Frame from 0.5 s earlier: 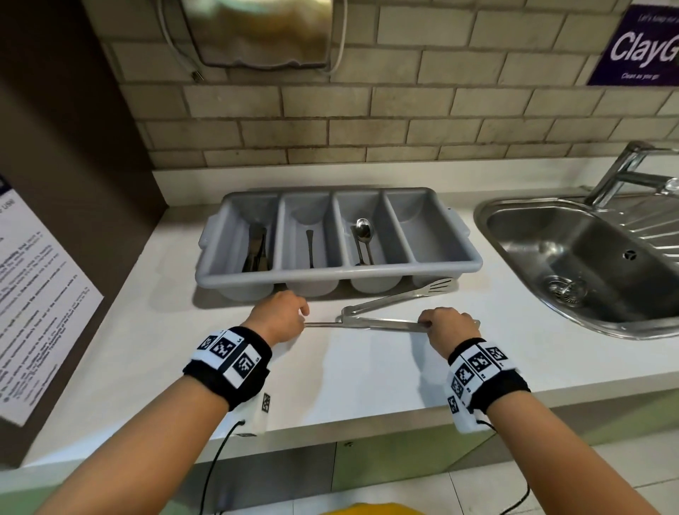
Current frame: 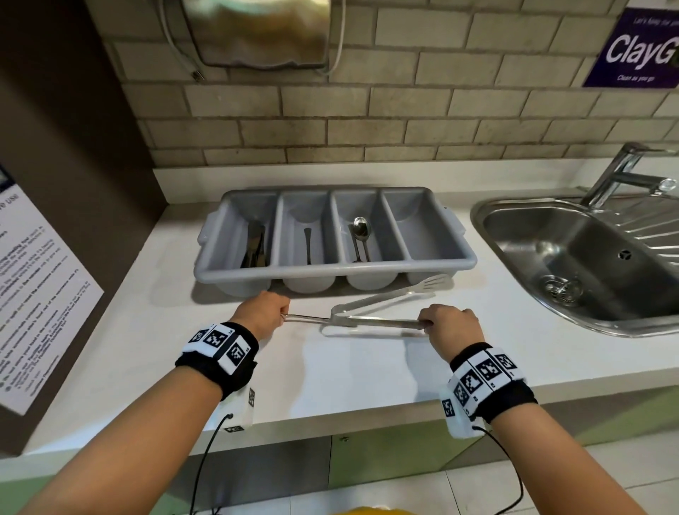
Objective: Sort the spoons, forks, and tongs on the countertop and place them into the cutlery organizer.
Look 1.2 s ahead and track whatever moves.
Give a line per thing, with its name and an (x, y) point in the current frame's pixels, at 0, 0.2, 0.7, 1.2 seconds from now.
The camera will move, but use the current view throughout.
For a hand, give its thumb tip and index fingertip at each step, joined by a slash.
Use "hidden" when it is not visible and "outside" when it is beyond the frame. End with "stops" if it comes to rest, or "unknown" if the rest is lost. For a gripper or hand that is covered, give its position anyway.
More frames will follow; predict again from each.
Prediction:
metal tongs: (387, 309) (396, 296) (438, 206) (424, 189)
metal fork: (310, 320) (311, 326) (309, 214) (299, 240)
left hand: (279, 320)/(284, 322) (276, 329)/(282, 332) (291, 230)/(304, 231) (293, 229)/(308, 227)
right hand: (437, 329)/(420, 334) (445, 318)/(431, 316) (462, 260)/(458, 251) (430, 221)/(429, 219)

